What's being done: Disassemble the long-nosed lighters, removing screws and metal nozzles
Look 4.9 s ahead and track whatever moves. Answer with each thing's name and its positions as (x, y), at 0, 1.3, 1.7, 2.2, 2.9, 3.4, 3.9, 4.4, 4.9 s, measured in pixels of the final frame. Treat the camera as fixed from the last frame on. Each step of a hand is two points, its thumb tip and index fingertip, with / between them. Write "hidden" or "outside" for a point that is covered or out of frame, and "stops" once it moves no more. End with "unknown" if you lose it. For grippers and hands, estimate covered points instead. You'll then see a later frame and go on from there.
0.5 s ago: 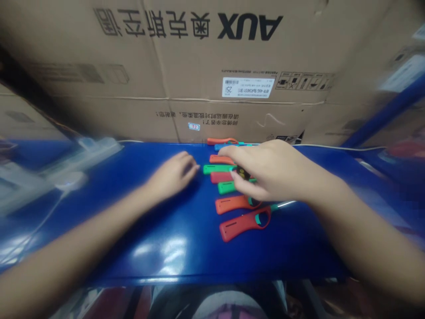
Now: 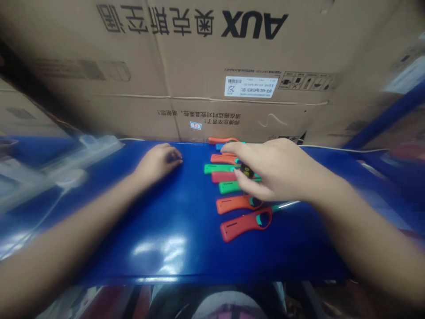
black and yellow screwdriver: (246, 171) (225, 152) (224, 148) (223, 153) (224, 155) (225, 156) (225, 158) (226, 156) (226, 154)
left hand: (183, 161)/(180, 159) (220, 196)/(226, 184) (226, 194)/(226, 185) stops
right hand: (239, 170)/(226, 153) (219, 152)/(214, 146) (217, 147)/(215, 146) (217, 151)/(217, 151) (218, 151)/(216, 150) (218, 150)/(216, 150) (217, 153)/(210, 148) (221, 159)/(217, 150) (222, 159)/(214, 150)

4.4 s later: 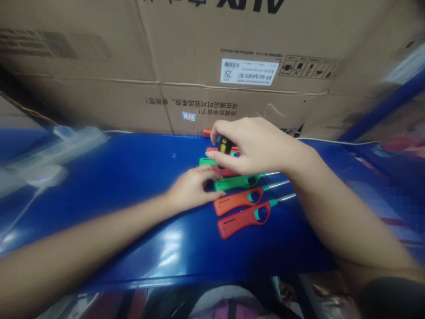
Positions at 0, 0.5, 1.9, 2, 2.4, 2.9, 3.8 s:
right hand: (219, 152)/(214, 143) (220, 152)/(210, 142) (218, 150)/(214, 141) (215, 157)/(219, 151) (222, 151)/(212, 142) (218, 152)/(214, 147) (224, 146)/(211, 135)

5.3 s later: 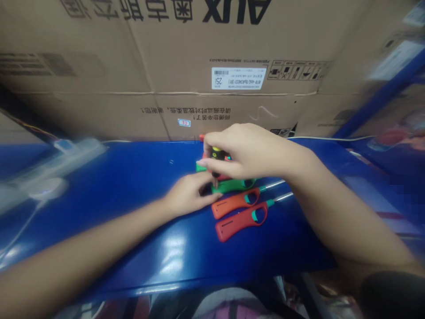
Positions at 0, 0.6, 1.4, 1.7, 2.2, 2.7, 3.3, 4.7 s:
black and yellow screwdriver: (217, 156) (218, 157) (240, 146) (252, 146) (253, 151) stops
left hand: (219, 195)/(216, 189) (220, 195)/(215, 189) (220, 194)/(215, 189) (214, 187)/(217, 188) (214, 185)/(210, 185) (216, 184)/(209, 185) (214, 176)/(207, 180) (206, 174)/(205, 172)
right hand: (208, 162)/(208, 158) (211, 161)/(209, 157) (235, 155)/(237, 153) (245, 154)/(259, 154) (247, 160)/(259, 160) (247, 162)/(260, 161) (245, 161)/(259, 162) (243, 159)/(258, 160)

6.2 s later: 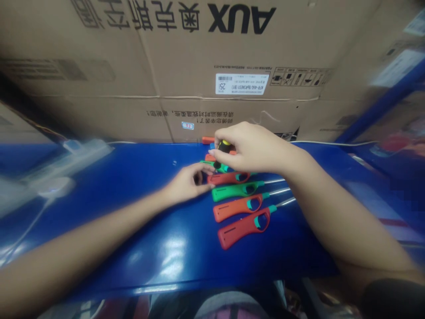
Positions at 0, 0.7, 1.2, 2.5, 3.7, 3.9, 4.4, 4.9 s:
black and yellow screwdriver: (222, 151) (222, 152) (222, 154) (215, 155) (216, 157) (215, 158) stops
red long-nosed lighter: (228, 178) (228, 179) (229, 182) (231, 186) stops
left hand: (214, 186)/(213, 174) (214, 188)/(213, 177) (215, 191)/(215, 180) (213, 194)/(212, 188) (214, 194)/(213, 187) (214, 194)/(212, 187) (216, 194)/(214, 184) (216, 194)/(211, 186)
right hand: (216, 153)/(223, 155) (212, 155)/(223, 157) (213, 157)/(223, 160) (208, 157)/(206, 147) (213, 157)/(208, 154) (208, 162)/(208, 156) (210, 165)/(209, 163) (210, 164)/(206, 157)

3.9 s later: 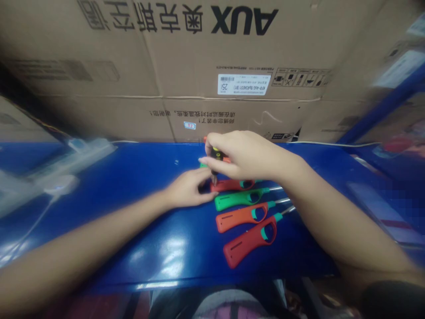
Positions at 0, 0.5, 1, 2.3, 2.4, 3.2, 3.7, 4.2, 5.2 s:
right hand: (210, 161)/(209, 156) (212, 164)/(211, 162) (212, 163)/(208, 156) (213, 158)/(207, 149) (213, 158)/(205, 145) (211, 161)/(210, 152) (214, 161)/(207, 146) (213, 158)/(210, 148) (215, 159)/(209, 150)

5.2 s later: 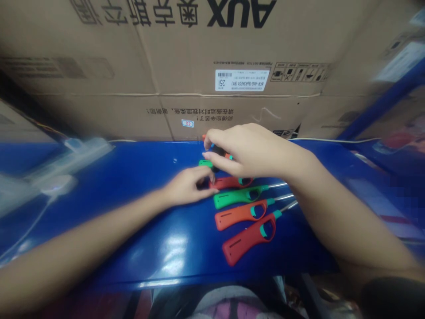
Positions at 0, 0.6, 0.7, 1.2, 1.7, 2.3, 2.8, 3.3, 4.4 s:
black and yellow screwdriver: (216, 153) (215, 153) (216, 153) (247, 151) stops
left hand: (218, 192)/(211, 185) (217, 191)/(211, 185) (217, 191)/(211, 185) (212, 184)/(213, 185) (215, 181)/(209, 185) (177, 152)/(172, 158) (175, 157)/(173, 160) stops
right hand: (213, 157)/(207, 147) (213, 156)/(206, 147) (216, 157)/(210, 149) (242, 156)/(253, 156) (244, 157)/(253, 158) stops

